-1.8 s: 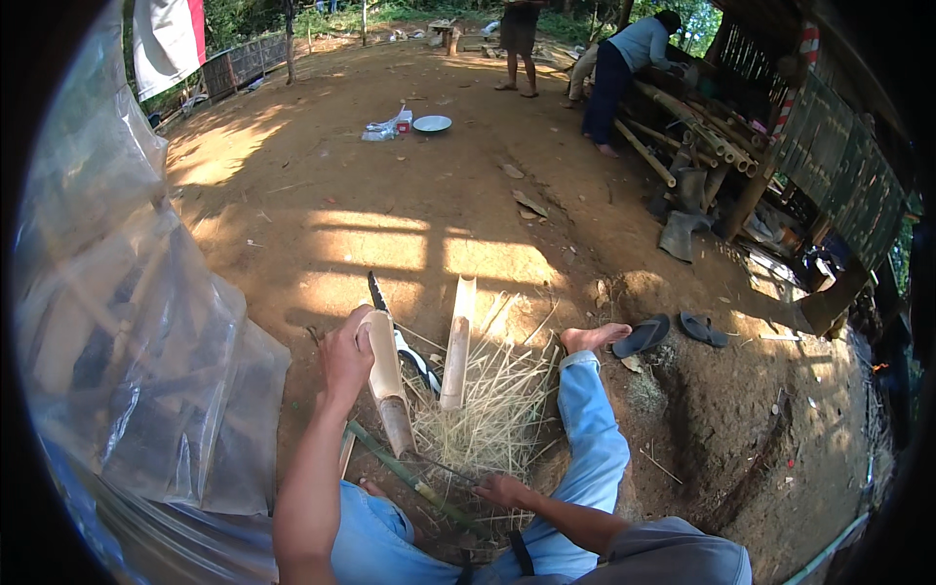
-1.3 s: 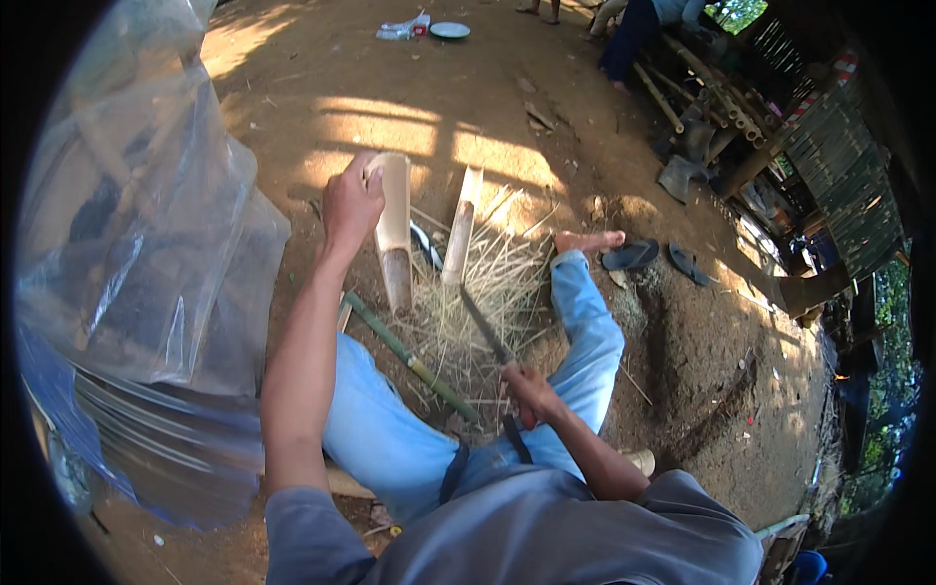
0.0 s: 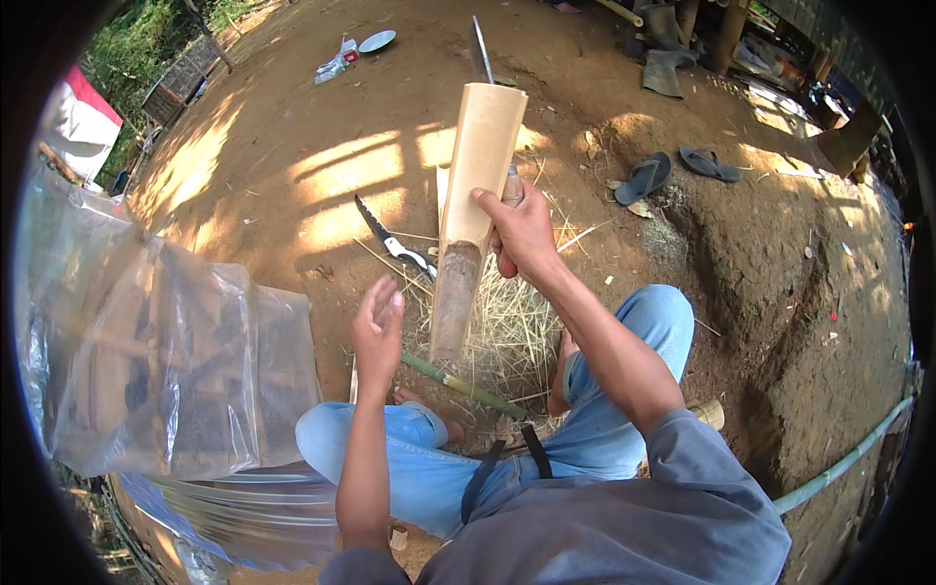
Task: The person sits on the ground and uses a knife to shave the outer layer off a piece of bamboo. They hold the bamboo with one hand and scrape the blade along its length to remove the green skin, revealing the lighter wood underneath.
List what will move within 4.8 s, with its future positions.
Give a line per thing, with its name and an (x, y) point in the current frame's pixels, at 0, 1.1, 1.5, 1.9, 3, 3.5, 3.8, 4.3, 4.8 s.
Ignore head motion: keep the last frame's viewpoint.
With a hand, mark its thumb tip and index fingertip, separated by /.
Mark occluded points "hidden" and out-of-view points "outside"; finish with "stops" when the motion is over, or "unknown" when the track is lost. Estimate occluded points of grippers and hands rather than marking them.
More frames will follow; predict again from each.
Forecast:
split bamboo half with green skin: (471, 216) (450, 299) (374, 330) (379, 329) (386, 331) (379, 334) (378, 334) (377, 335) (369, 324)
long knife with reddish handle: (506, 154) (527, 291) (466, 337) (505, 402) (424, 358) (433, 361) (439, 355) (466, 358) (443, 347)
left hand: (400, 295)/(387, 277) (280, 375)/(252, 354) (233, 364)/(264, 332) (305, 318)/(323, 315) (310, 329)/(326, 329) (280, 342)/(300, 344) (271, 340)/(290, 338) (267, 334)/(283, 333) (290, 317)/(307, 310)
right hand: (480, 195)/(487, 196) (523, 252)/(519, 258) (467, 303)/(458, 321) (497, 395)/(500, 407) (452, 392)/(460, 380) (463, 382)/(468, 381) (468, 380)/(472, 379) (491, 382)/(497, 382) (464, 375)/(471, 374)

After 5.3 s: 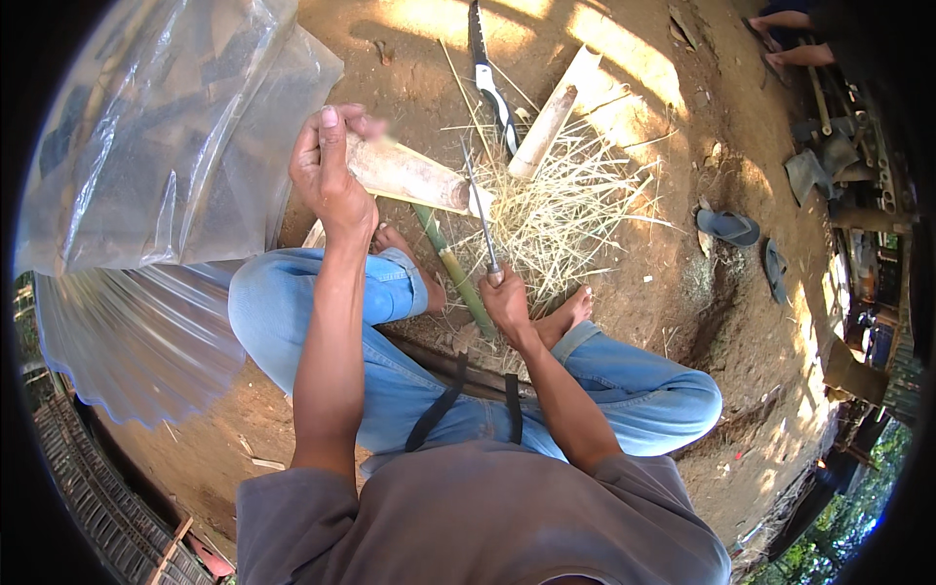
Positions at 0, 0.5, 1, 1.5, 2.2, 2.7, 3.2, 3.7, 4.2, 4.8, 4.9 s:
split bamboo half with green skin: (409, 175) (418, 168) (483, 128) (462, 143) (449, 157) (451, 161) (453, 163) (423, 148) (434, 157) (444, 155) (445, 155)
long knife with reddish handle: (487, 237) (509, 240) (537, 229) (510, 248) (480, 229) (495, 240) (507, 249) (505, 242) (479, 244) (470, 218) (457, 219)
left hand: (325, 116)/(356, 114) (341, 96)/(368, 97) (469, 71)/(456, 43) (416, 95)/(409, 71) (383, 108)/(374, 79) (374, 108)/(366, 82) (373, 107)/(364, 82) (344, 83)/(332, 92) (330, 95)/(329, 76) (377, 94)/(339, 84) (376, 94)/(339, 87)
right hand: (488, 278)/(490, 282) (500, 279)/(507, 286) (513, 281)/(523, 291) (503, 292)/(508, 291) (488, 278)/(491, 284) (501, 280)/(500, 288) (509, 277)/(506, 286) (496, 284)/(497, 295) (481, 286)/(487, 286) (473, 275)/(480, 270) (468, 278)/(475, 273)

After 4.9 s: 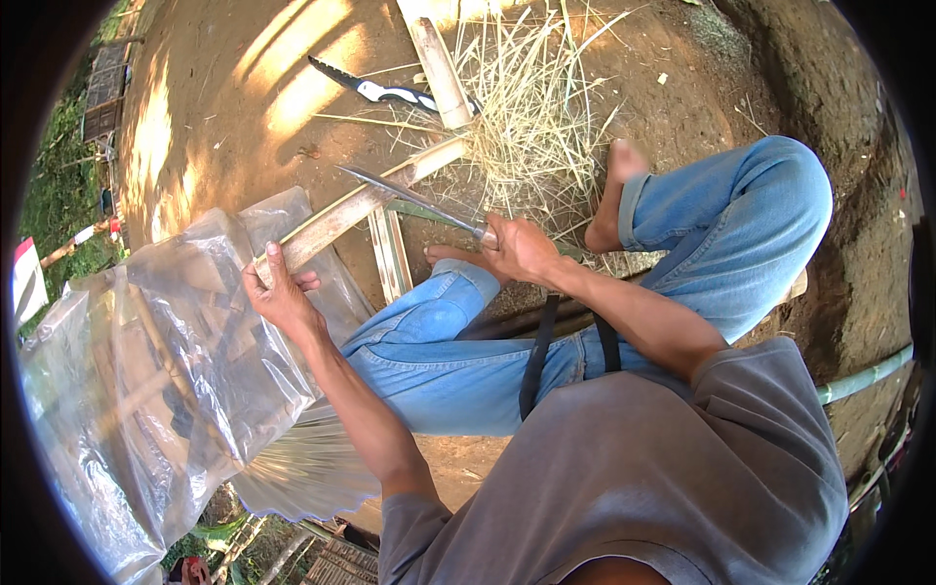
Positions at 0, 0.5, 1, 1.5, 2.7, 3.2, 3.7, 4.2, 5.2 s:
long knife with reddish handle: (439, 212) (438, 207) (481, 166) (432, 207) (479, 185) (447, 205) (485, 181) (463, 200) (460, 199)
left hand: (273, 242)/(266, 251) (266, 247)/(273, 261) (266, 252)/(273, 262) (264, 267)/(277, 284) (276, 256)/(243, 242) (268, 248)/(252, 254) (264, 249)/(251, 253) (274, 260)/(248, 247) (263, 251)/(251, 248)
right hand: (491, 242)/(496, 232) (491, 241)/(495, 234) (514, 210)/(518, 207) (480, 234)/(484, 229) (500, 217)/(507, 223) (494, 228)/(502, 228) (518, 215)/(525, 213) (500, 234)/(504, 234) (497, 230)/(502, 220)

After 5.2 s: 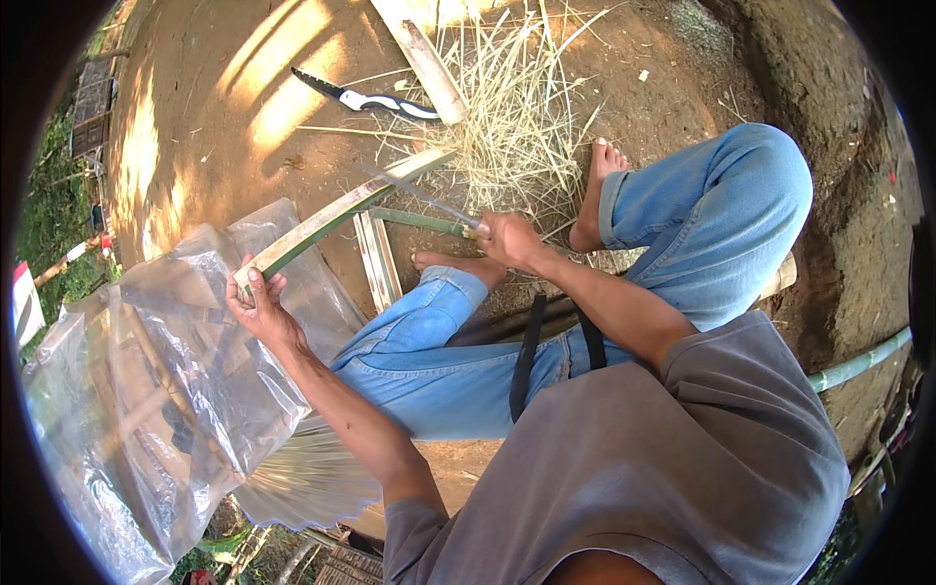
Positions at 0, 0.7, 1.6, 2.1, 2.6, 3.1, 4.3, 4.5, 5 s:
split bamboo half with green skin: (342, 211) (344, 206) (405, 189) (415, 234) (353, 265) (339, 257) (346, 254) stops
long knife with reddish handle: (442, 206) (489, 179) (468, 214) (468, 214) (489, 190) (410, 219) (423, 213) (466, 193) (411, 240)
left hand: (251, 267)/(239, 265) (251, 269)/(242, 266) (284, 219)/(275, 204) (437, 303)/(423, 290) (291, 331)/(295, 319) (259, 304)/(268, 293) (260, 317)/(270, 311) stops
right hand: (481, 234)/(486, 223) (517, 212)/(523, 208) (453, 232)/(465, 232) (440, 255)/(455, 277) (511, 242)/(529, 209) (456, 261)/(470, 239) (489, 232)/(491, 225) (496, 223)/(500, 219) (481, 248)/(481, 243)

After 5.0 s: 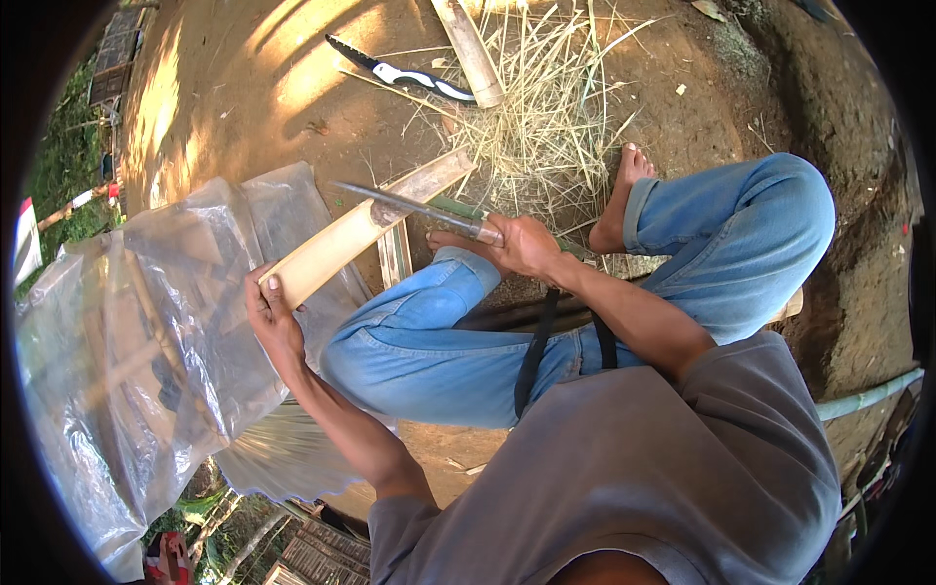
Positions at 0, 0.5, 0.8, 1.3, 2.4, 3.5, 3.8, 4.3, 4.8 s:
split bamboo half with green skin: (367, 222) (367, 226) (367, 223) (363, 216) (367, 220) (369, 233) (370, 231) (374, 235) (382, 240)
long knife with reddish handle: (439, 215) (486, 194) (496, 179) (446, 216) (464, 196) (423, 247) (444, 227) (501, 187) (463, 213)
left hand: (269, 274)/(279, 269) (273, 282)/(280, 276) (272, 280)/(278, 270) (270, 275)/(271, 265) (272, 274)/(275, 268) (284, 289)/(288, 281) (286, 287)/(288, 278) (293, 294)/(295, 283) (302, 309)/(308, 296)
right hand: (501, 235)/(502, 230) (522, 218)/(523, 216) (526, 213)/(528, 212) (499, 237)/(500, 232) (501, 231)/(502, 225) (493, 255)/(489, 247) (511, 238)/(509, 230) (530, 213)/(529, 206) (511, 236)/(515, 231)

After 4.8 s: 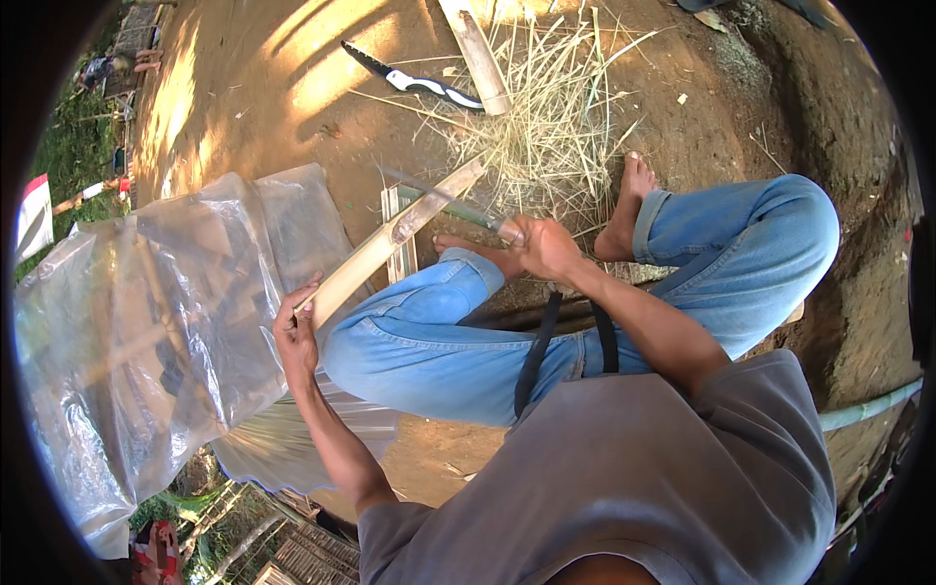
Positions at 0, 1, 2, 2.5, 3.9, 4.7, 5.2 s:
split bamboo half with green skin: (390, 237) (402, 240) (375, 210) (376, 210) (384, 229) stops
long knife with reddish handle: (468, 211) (507, 197) (428, 233) (476, 199) (496, 187) (488, 200) (511, 178)
left hand: (309, 299)/(316, 288) (321, 314)/(327, 299) (277, 268)/(276, 264) (275, 271)/(276, 267) (304, 282)/(306, 273) stops
right hand: (515, 238)/(519, 234) (539, 224)/(544, 220) (493, 259)/(497, 248) (518, 233)/(520, 230) (530, 224)/(528, 218) (533, 227)/(534, 225) (535, 220)/(537, 216)

